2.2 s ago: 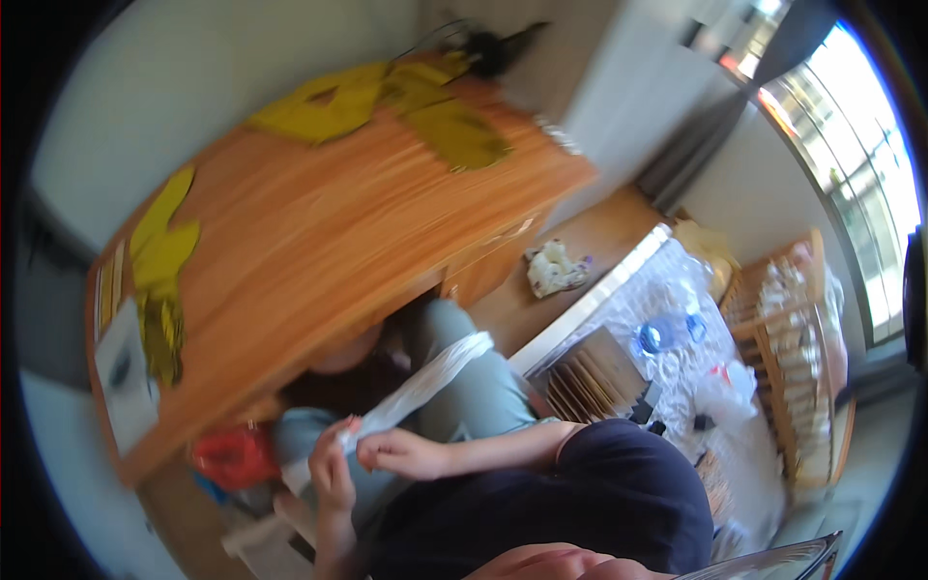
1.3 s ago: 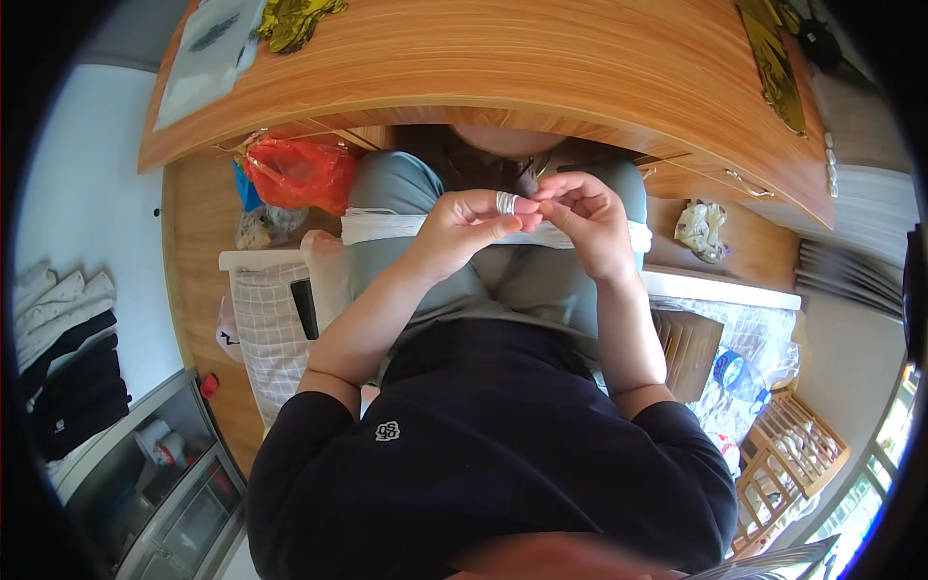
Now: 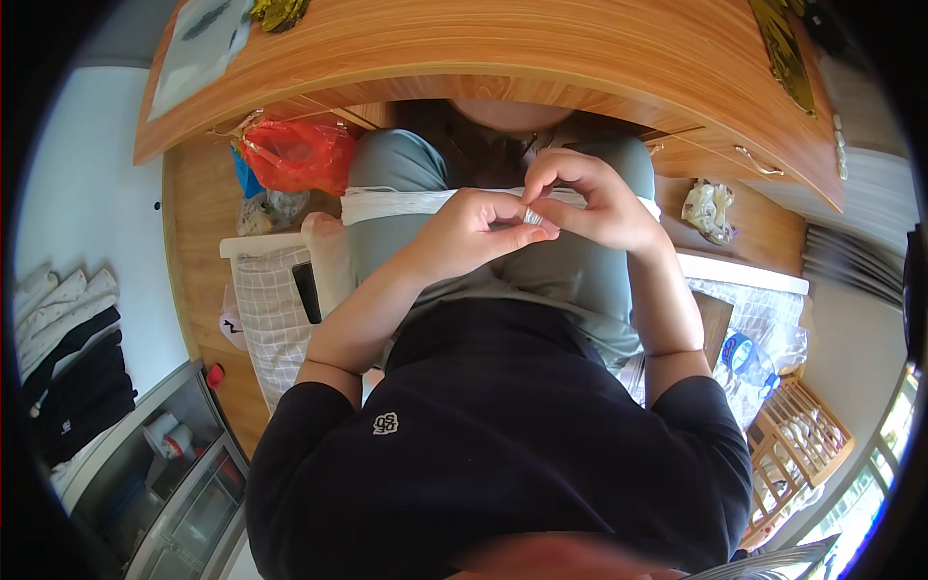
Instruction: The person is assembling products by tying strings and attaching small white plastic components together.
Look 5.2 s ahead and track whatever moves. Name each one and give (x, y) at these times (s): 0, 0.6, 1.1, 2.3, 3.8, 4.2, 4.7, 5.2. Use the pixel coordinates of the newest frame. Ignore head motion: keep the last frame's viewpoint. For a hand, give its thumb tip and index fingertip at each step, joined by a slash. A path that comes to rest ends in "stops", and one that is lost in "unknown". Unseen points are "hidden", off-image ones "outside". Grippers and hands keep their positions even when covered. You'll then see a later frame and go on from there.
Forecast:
white string wound into a small coil: (532, 217) (548, 227) (549, 233) (778, 147) (844, 192) stops
left hand: (538, 235)/(545, 233) (547, 239)/(560, 240) (547, 242)/(555, 246) (507, 225)/(507, 192) (426, 174)/(426, 163) (419, 194)/(417, 190) stops
right hand: (543, 208)/(538, 200) (551, 200)/(557, 216) (551, 210)/(557, 226) (788, 157)/(791, 147) (585, 189)/(581, 181) (562, 190)/(557, 184) (487, 196)/(483, 189) (433, 194)/(432, 188)

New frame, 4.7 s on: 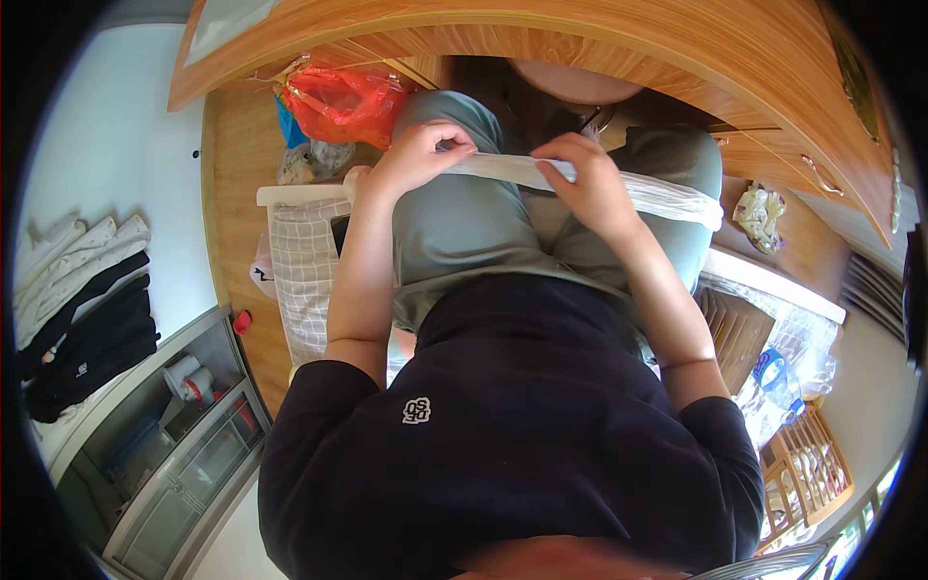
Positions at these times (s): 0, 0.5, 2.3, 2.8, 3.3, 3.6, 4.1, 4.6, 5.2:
white string wound into a small coil: hidden (476, 150) (621, 131) (568, 144) (562, 158) (549, 229) (576, 366) (622, 226) (649, 10)
left hand: (471, 152)/(467, 149) (466, 155)/(466, 153) (520, 116)/(503, 118) (304, 101)/(312, 118) (218, 121)/(229, 144) (198, 158)/(213, 176) (235, 193)/(236, 217) (548, 108)/(578, 67) (624, 34)/(637, 38)
right hand: (546, 164)/(543, 156) (488, 156)/(488, 149) unknown

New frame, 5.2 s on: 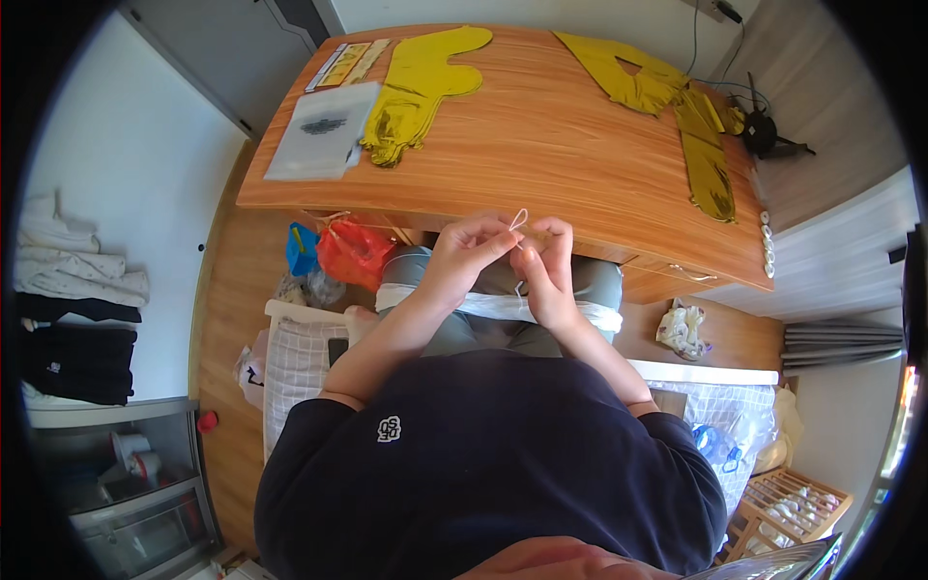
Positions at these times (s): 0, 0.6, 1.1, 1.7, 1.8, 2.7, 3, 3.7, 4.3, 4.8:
white string wound into a small coil: (519, 225) (513, 247) (483, 287) (484, 293) (505, 283) (484, 261) (494, 286) (487, 297) (447, 269) (472, 309)
left hand: (509, 237)/(515, 237) (498, 243)/(504, 259) (474, 250)/(490, 265) (453, 267)/(489, 294) (486, 280)/(496, 293) (477, 279)/(494, 272) (500, 305)/(485, 297) (473, 298)/(476, 302) (414, 243)/(449, 266) (447, 273)/(456, 307)
right hand: (529, 251)/(525, 222) (533, 230)/(529, 252) (496, 300)/(491, 297) (516, 281)/(509, 296) (521, 282)/(514, 296) (500, 303)/(499, 321) (503, 315)/(502, 336) (501, 305)/(494, 319) (477, 304)/(475, 318) (484, 304)/(480, 319)

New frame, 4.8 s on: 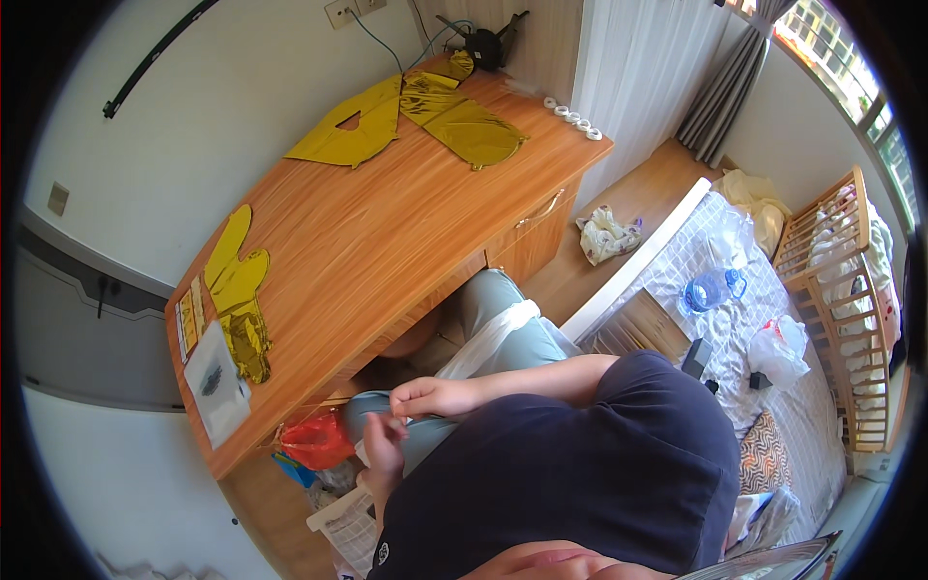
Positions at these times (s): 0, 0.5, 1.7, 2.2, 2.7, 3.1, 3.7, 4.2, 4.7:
white string wound into a small coil: (399, 420) (402, 416) (410, 412) (434, 429) (434, 423) (433, 418) (433, 410) (459, 388) (610, 142)
left hand: (363, 411)/(393, 426) (359, 413)/(386, 425) (424, 411)/(421, 404) (453, 423)/(452, 416) (452, 420)/(456, 417) (460, 425)/(460, 414) (440, 411)/(424, 416) (450, 412)/(436, 403) (443, 418)/(436, 407)
right hand: (397, 413)/(405, 424) (410, 407)/(417, 418) (419, 402)/(415, 400) (436, 425)/(444, 411) (433, 418)/(445, 411) (433, 416)/(450, 411) (442, 411)/(438, 409) (464, 376)/(458, 375) (617, 141)/(616, 142)

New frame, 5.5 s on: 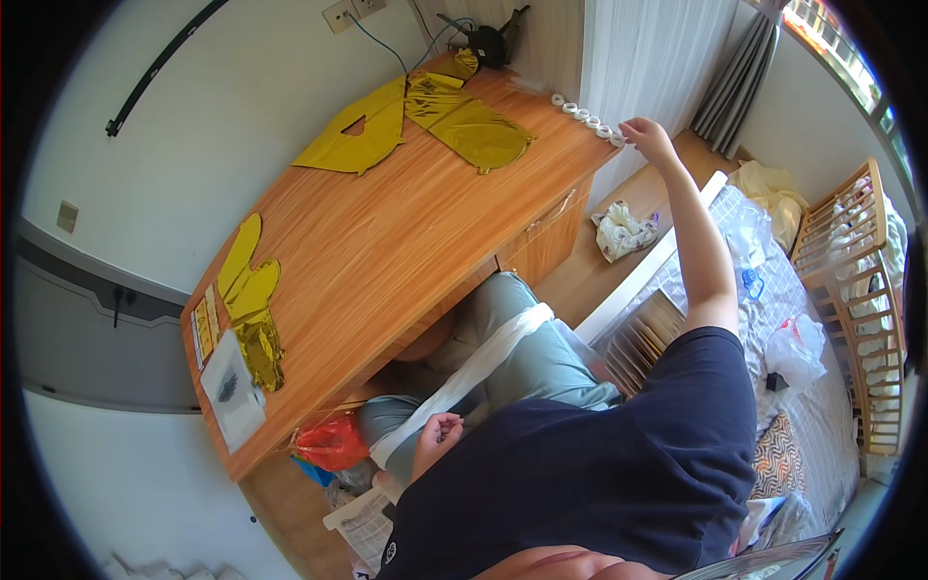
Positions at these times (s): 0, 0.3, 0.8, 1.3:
left hand: (460, 426)/(457, 419) (455, 424)/(454, 418) (450, 429)/(449, 420) (408, 478)/(414, 450)

